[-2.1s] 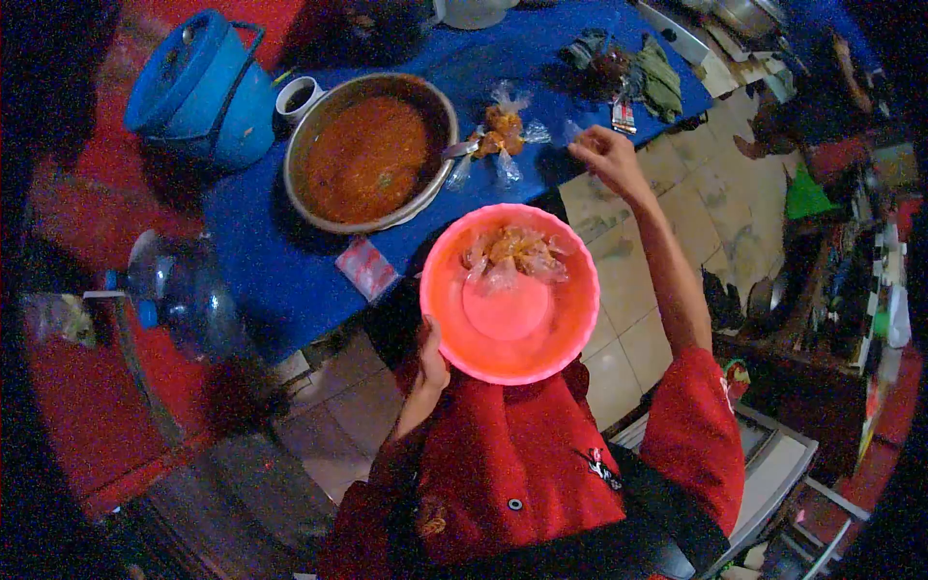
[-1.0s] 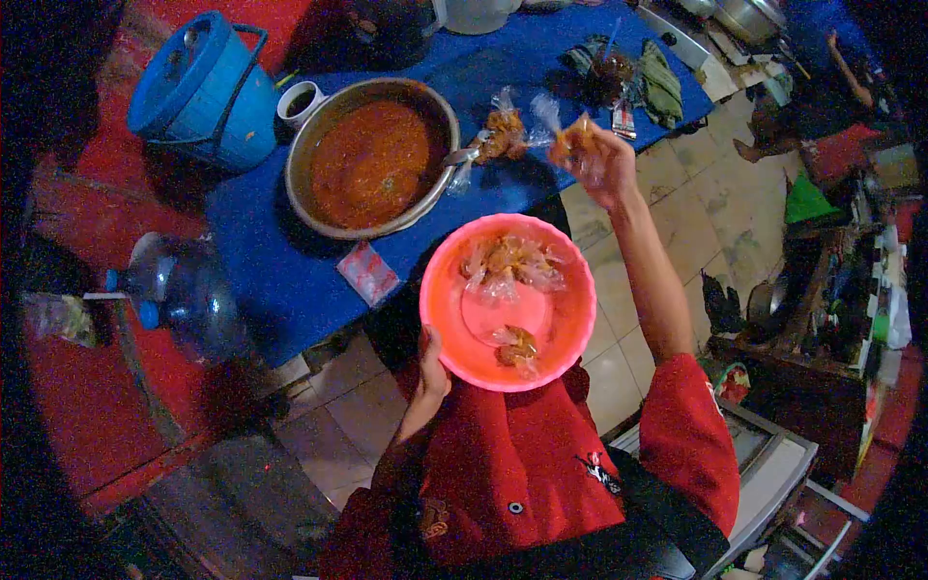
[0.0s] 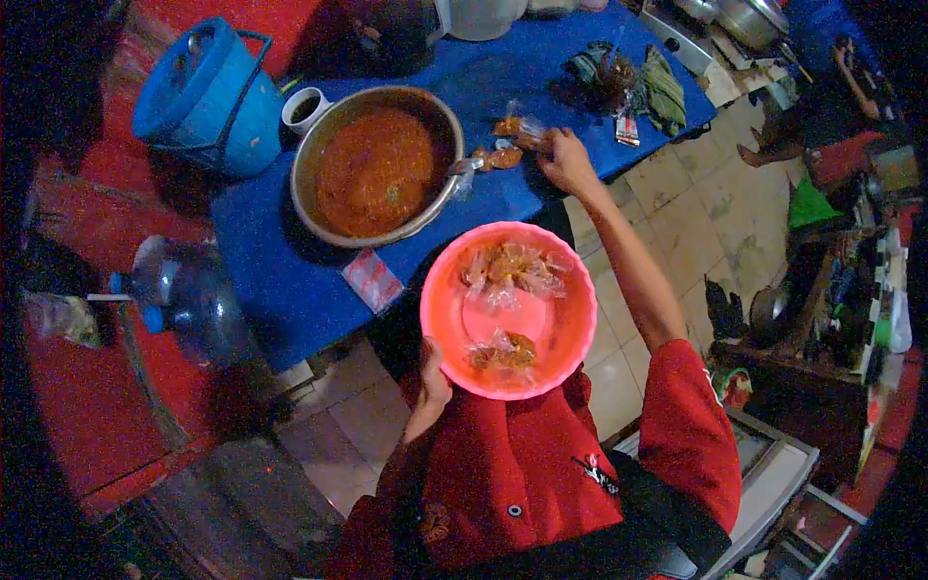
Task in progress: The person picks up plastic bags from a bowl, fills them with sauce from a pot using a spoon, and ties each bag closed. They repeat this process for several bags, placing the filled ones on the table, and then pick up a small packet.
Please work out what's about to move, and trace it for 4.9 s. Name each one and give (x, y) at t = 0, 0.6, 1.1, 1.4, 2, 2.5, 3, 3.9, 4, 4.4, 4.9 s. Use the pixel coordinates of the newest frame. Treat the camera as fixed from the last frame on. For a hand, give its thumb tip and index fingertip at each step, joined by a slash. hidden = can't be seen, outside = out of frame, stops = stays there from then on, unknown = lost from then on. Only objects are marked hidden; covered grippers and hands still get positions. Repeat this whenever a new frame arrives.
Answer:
pink plastic bowl: (508, 310) (509, 310) (509, 309) (514, 308) (505, 307) (511, 305) (500, 309) (379, 364) (361, 357) (273, 319) (236, 246)
tied bag of orange sauce: (529, 138) (561, 140) (573, 144) (492, 316) (488, 337) hidden hidden hidden hidden hidden hidden
tied bag of orange sauce: (508, 125) (508, 125) (508, 125) (508, 125) (511, 114) (485, 328) (475, 338) hidden hidden hidden hidden
tied bag of orange sauce: (500, 157) (500, 157) (500, 157) (500, 157) (500, 157) (500, 157) (482, 174) (387, 405) (364, 400) hidden hidden
left hand: (428, 337)/(439, 319) (426, 334)/(438, 314) (428, 333)/(442, 315) (429, 331)/(451, 314) (429, 338)/(440, 325) (436, 328)/(447, 318) (428, 340)/(439, 329) (322, 425)/(333, 390) (319, 426)/(323, 396) (255, 390)/(257, 364) (202, 301)/(220, 290)
right hand: (533, 156)/(540, 132) (573, 118)/(555, 129) (554, 139)/(559, 139) (502, 312)/(496, 302) (507, 123)/(514, 118) (512, 335)/(494, 314) (474, 166)/(475, 158) (421, 417)/(390, 416) (405, 405)/(371, 412) (278, 375)/(261, 361) (412, 342)/(390, 336)

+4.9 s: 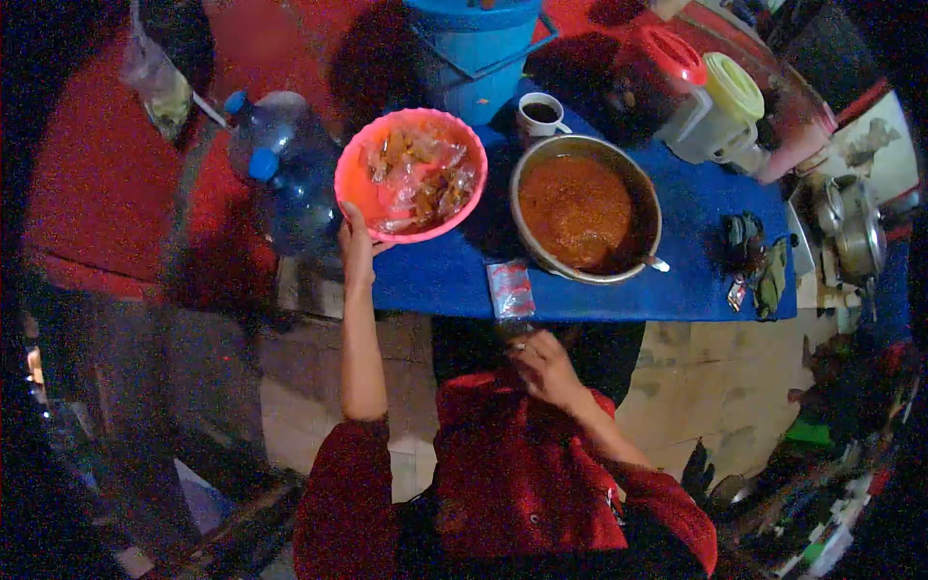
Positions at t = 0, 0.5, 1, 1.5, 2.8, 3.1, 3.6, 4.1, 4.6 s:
small clear plastic bag: hidden hidden hidden hidden (557, 341) (568, 343) (568, 334) (573, 340) (559, 363)
left hand: (349, 197)/(361, 198) (511, 315)/(511, 300) (503, 301)/(506, 296) (504, 317)/(511, 294) (543, 329)/(537, 338) (555, 330)/(549, 340) (554, 334)/(551, 326) (559, 344)/(559, 352) (547, 332)/(548, 347)
right hand: (523, 364)/(512, 349) (526, 314)/(525, 294) (526, 322)/(519, 305) (522, 319)/(520, 312) (562, 324)/(561, 326) (574, 323)/(572, 326) (569, 334)/(585, 327) (588, 338)/(595, 333) (572, 362)/(561, 361)

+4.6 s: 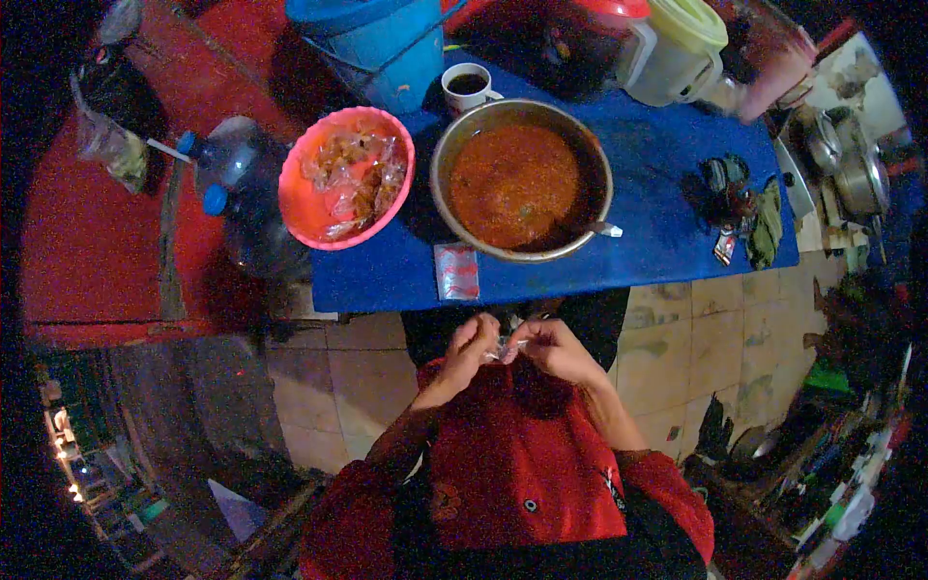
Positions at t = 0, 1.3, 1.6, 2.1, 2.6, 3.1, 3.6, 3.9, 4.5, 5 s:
metal spoon: (593, 228) (593, 228) (593, 228) (593, 228) (593, 228) (593, 228) (566, 176) (565, 173) (558, 211) (581, 220)
small clear plastic bag: (506, 347) (495, 348) (487, 308) (474, 303) (485, 326) (451, 301) (443, 254) (475, 248) (454, 241) (507, 294)
left hand: (490, 316)/(495, 331) (458, 329)/(484, 333) (487, 312)/(477, 275) (475, 307)/(460, 277) (494, 332)/(494, 294) (457, 300)/(450, 275) (424, 251)/(445, 225) (488, 240)/(477, 216) (454, 238)/(450, 209) (494, 290)/(486, 286)
right hand: (520, 345)/(507, 345) (510, 338)/(513, 339) (525, 315)/(527, 292) (506, 328)/(506, 291) (487, 370)/(477, 327) (618, 239)/(634, 235) (575, 160)/(570, 173) (601, 129)/(592, 145) (605, 211)/(599, 203) (543, 279)/(544, 279)

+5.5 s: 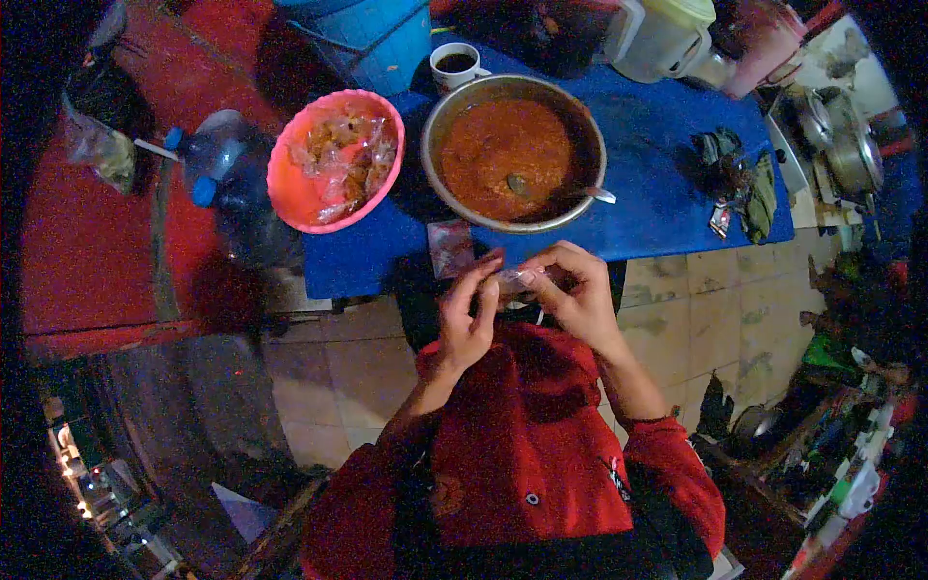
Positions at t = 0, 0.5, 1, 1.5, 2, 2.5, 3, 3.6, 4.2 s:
small clear plastic bag: (513, 280) (540, 286) (520, 292) (483, 279) (520, 327) (513, 319) (505, 308) (619, 182) (619, 182)
left hand: (499, 284)/(501, 274) (527, 305)/(530, 320) (508, 312)/(523, 303) (499, 310)/(497, 299) (516, 326)/(518, 318) (507, 315)/(504, 306) (488, 302)/(486, 296) (466, 270)/(463, 264) (456, 276)/(460, 266)
right hand: (522, 280)/(524, 271) (580, 239)/(572, 233) (494, 352)/(497, 341) (516, 306)/(520, 294) (516, 305)/(516, 311) (515, 308)/(517, 311) (524, 308)/(528, 310) (481, 282)/(475, 265) (496, 284)/(499, 286)

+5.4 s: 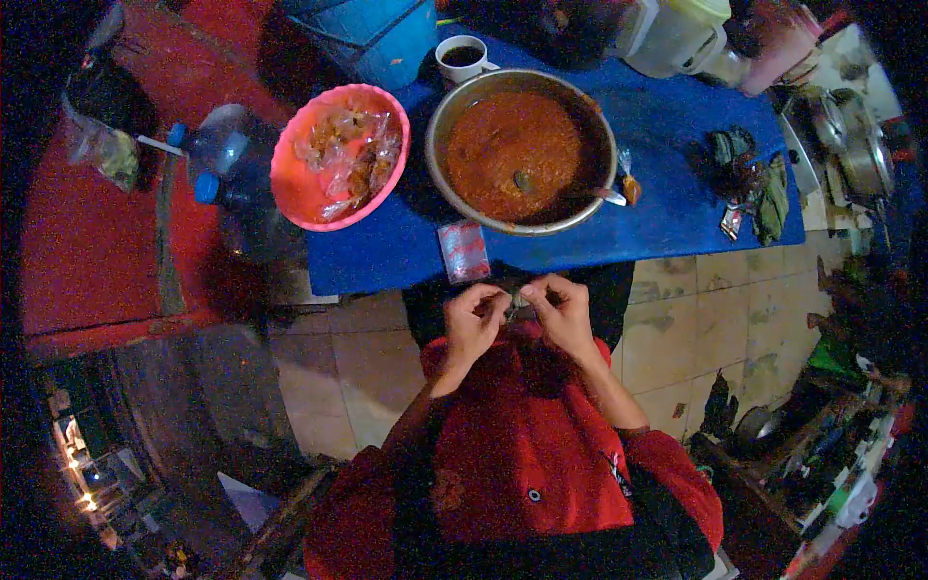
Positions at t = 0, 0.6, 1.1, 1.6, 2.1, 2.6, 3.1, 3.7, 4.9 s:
small clear plastic bag: (516, 304) (518, 314) (527, 315) (520, 291) (514, 287) (526, 320) (527, 310) (505, 318) (472, 281)
left hand: (504, 288)/(502, 299) (500, 290)/(501, 290) (509, 284)/(508, 294) (502, 283)/(503, 283) (503, 294)/(503, 295) (510, 325)/(513, 321) (511, 323)/(512, 328) (498, 323)/(491, 332) (464, 270)/(470, 252)
right hand: (525, 287)/(528, 290) (522, 287)/(523, 288) (531, 281)/(533, 281) (544, 265)/(559, 260) (525, 296)/(532, 287) (533, 297)/(531, 291) (538, 288)/(545, 283) (524, 304)/(514, 294) (613, 185)/(626, 181)

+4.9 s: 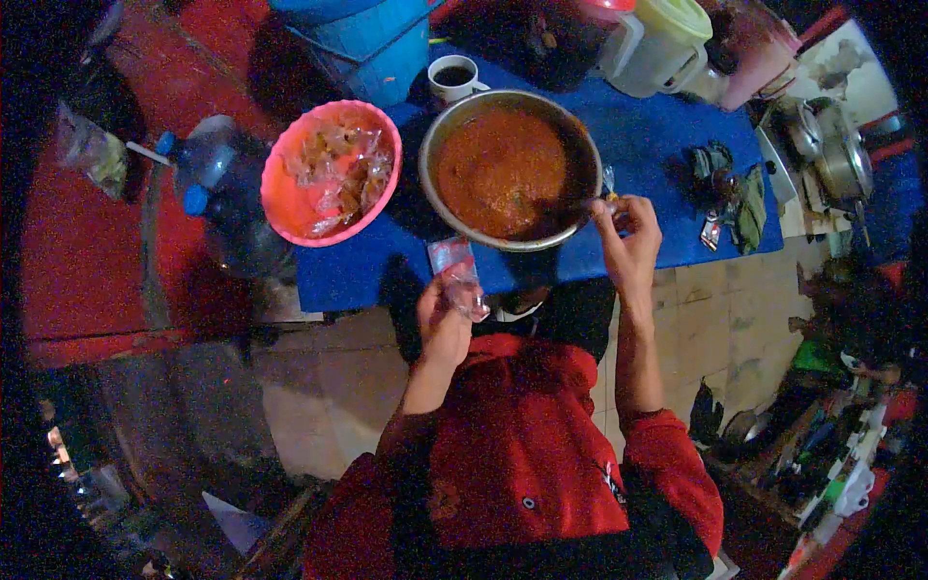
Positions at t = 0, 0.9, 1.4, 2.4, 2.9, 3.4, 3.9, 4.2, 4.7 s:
metal spoon: (573, 206) (526, 192) (570, 162) (565, 210) (580, 206) stops
small clear plastic bag: (465, 296) (485, 223) (444, 232) (453, 231) (502, 272) (510, 299) (548, 311) (543, 292) (474, 309)
left hand: (458, 286)/(463, 268) (502, 215)/(483, 189) (429, 222)/(423, 196) (446, 228)/(446, 198) (493, 271)/(479, 255) (509, 300)/(500, 294) (539, 318)/(539, 313) (523, 327)/(531, 317) (479, 312)/(488, 308)
right hand: (600, 201)/(612, 198) (544, 171)/(544, 181) (596, 152)/(592, 157) (602, 206)/(610, 193) (543, 255)/(546, 256) (523, 290)/(524, 284) (560, 278)/(562, 280) (607, 265)/(563, 241) (487, 360)/(489, 355)

